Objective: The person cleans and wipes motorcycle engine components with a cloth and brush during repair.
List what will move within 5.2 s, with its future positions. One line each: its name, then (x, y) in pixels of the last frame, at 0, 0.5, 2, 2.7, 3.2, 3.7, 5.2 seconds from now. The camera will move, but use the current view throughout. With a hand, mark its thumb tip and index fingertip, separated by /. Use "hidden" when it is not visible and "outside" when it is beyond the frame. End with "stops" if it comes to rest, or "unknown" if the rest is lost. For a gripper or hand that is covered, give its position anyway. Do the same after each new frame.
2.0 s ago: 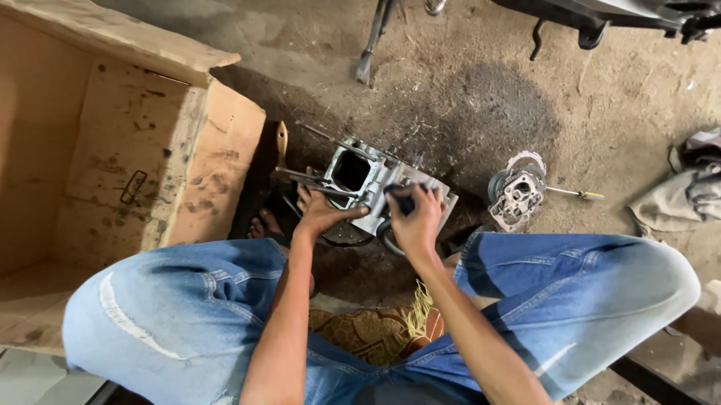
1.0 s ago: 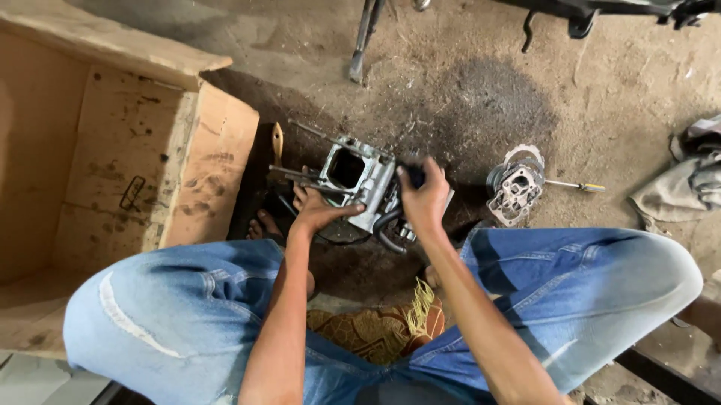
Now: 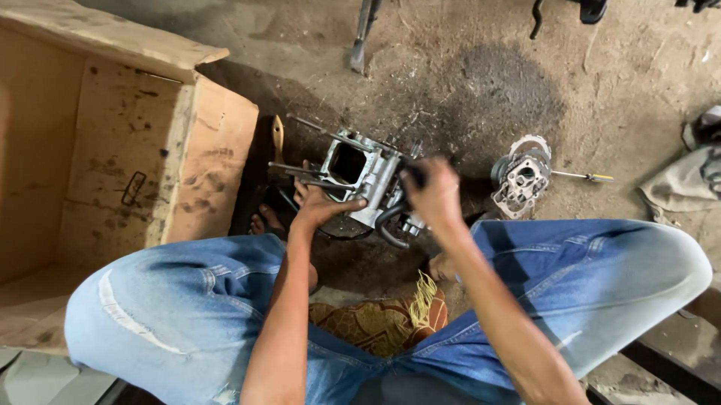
dark cloth: (415, 175) (440, 173) (413, 165) (413, 167) (416, 176) (431, 194) (410, 164)
left hand: (363, 207)/(300, 163) (361, 204)/(298, 166) (361, 205)/(298, 161) (361, 205)/(297, 159) (363, 203)/(295, 180) (398, 230)/(372, 206) (404, 226)/(388, 209)
right hand: (411, 171)/(418, 160) (427, 174)/(436, 164) (403, 172)/(408, 162) (404, 173)/(405, 163) (403, 177)/(412, 170) (426, 195)/(413, 185) (410, 178)/(401, 174)

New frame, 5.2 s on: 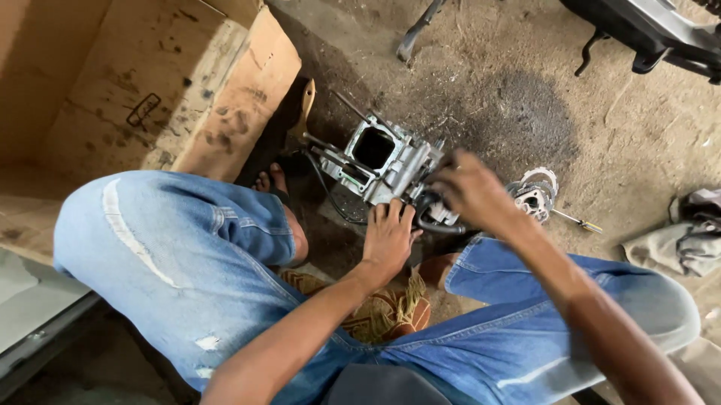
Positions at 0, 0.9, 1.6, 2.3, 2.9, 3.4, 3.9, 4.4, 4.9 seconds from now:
dark cloth: (445, 171) (428, 182) (445, 177) (446, 179) (455, 174) (447, 172) (432, 180) (468, 162) (423, 200)
right hand: (442, 184)/(434, 178) (439, 198)/(422, 186) (450, 191)/(433, 183) (448, 190)/(438, 181) (460, 185)/(450, 175) (454, 188)/(435, 175) (441, 199)/(426, 185) (465, 180)/(466, 166) (430, 209)/(423, 190)

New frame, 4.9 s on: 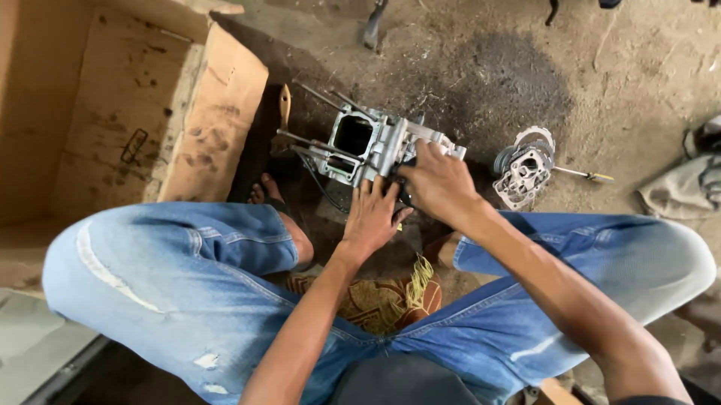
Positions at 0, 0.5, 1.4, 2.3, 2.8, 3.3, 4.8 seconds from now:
silver engine crankcase: (389, 150) (391, 156) (418, 161) (412, 155) (410, 153) stops
dark cloth: (403, 180) (414, 202) (373, 199) (383, 201) (376, 194) (389, 196) (405, 167)
left hand: (411, 211)/(394, 183) (387, 232)/(393, 189) (355, 151)/(345, 132) (352, 92)/(360, 95) stops
right hand: (411, 187)/(402, 170) (409, 210)/(416, 188) (377, 205)/(394, 188) (395, 211)/(413, 176) (382, 216)/(404, 185) (391, 215)/(402, 182) (407, 189)/(417, 159)

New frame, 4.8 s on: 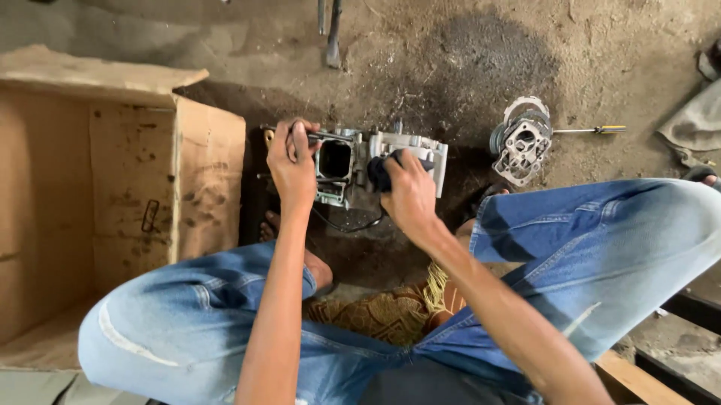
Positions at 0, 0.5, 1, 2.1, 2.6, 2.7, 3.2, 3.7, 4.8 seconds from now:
dark cloth: (382, 173) (391, 170) (389, 165) (378, 180) (368, 149) (364, 177) (395, 169) (382, 180) (420, 150)
left hand: (299, 124)/(309, 125) (300, 126)/(308, 124) (300, 128)/(309, 126) (296, 128)/(306, 129) (299, 132)/(308, 132) (298, 131)/(309, 132) (298, 134)/(308, 134) stops
right hand: (391, 194)/(391, 162) (392, 175)/(402, 158) (383, 175)/(384, 156) (376, 186)/(375, 177) (371, 156)/(371, 137) (383, 186)/(372, 163) (391, 172)/(392, 160) (397, 191)/(387, 163) (404, 160)/(414, 142)

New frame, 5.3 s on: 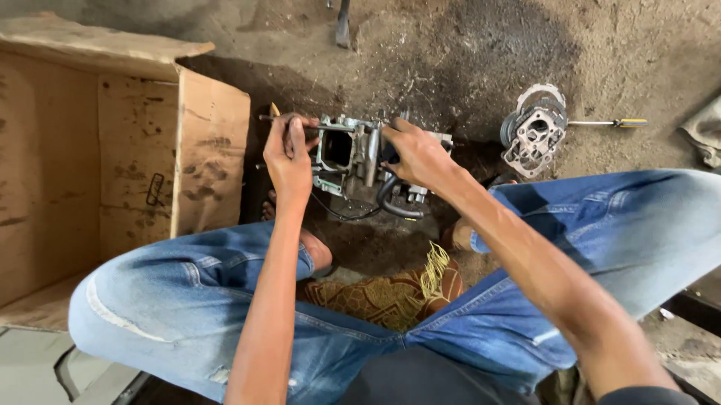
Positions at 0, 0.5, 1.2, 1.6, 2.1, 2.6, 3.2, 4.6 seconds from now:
dark cloth: (391, 151) (393, 152) (395, 154) (407, 148) (391, 148) (409, 135) (412, 113) (408, 138)
right hand: (389, 168)/(385, 131) (386, 163)/(392, 133) (386, 162)/(395, 145) (394, 157)/(408, 143) (381, 159)/(398, 127) (396, 145)/(401, 132) (395, 123)/(408, 113) (394, 143)/(406, 133)

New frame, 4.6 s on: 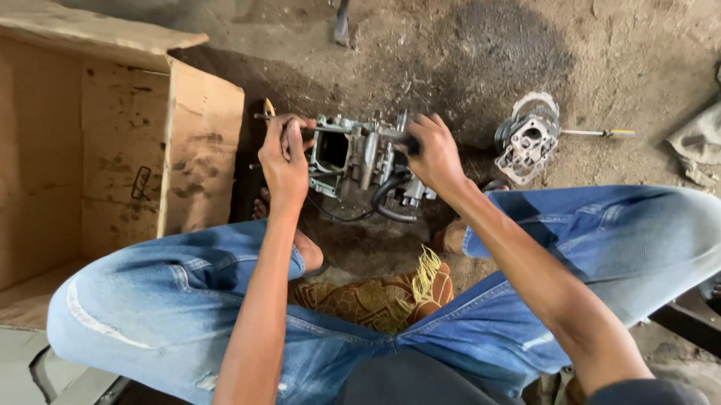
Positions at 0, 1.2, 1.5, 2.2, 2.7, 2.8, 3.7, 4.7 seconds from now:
dark cloth: (411, 144) (441, 146) (419, 158) (425, 194) (417, 192) (423, 188) (428, 188) (423, 193)
left hand: (295, 125)/(304, 124) (291, 121)/(298, 119) (291, 122)/(300, 120) (293, 120)/(300, 119) (290, 116)/(298, 113) (292, 117)/(301, 116) (324, 139)/(306, 128) (369, 186)/(379, 157)
right hand: (397, 148)/(410, 139) (430, 151)/(439, 138) (406, 170)/(413, 143) (418, 214)/(414, 184) (401, 190)/(421, 187) (405, 185)/(422, 184) (412, 187)/(429, 185) (414, 194)/(428, 186)

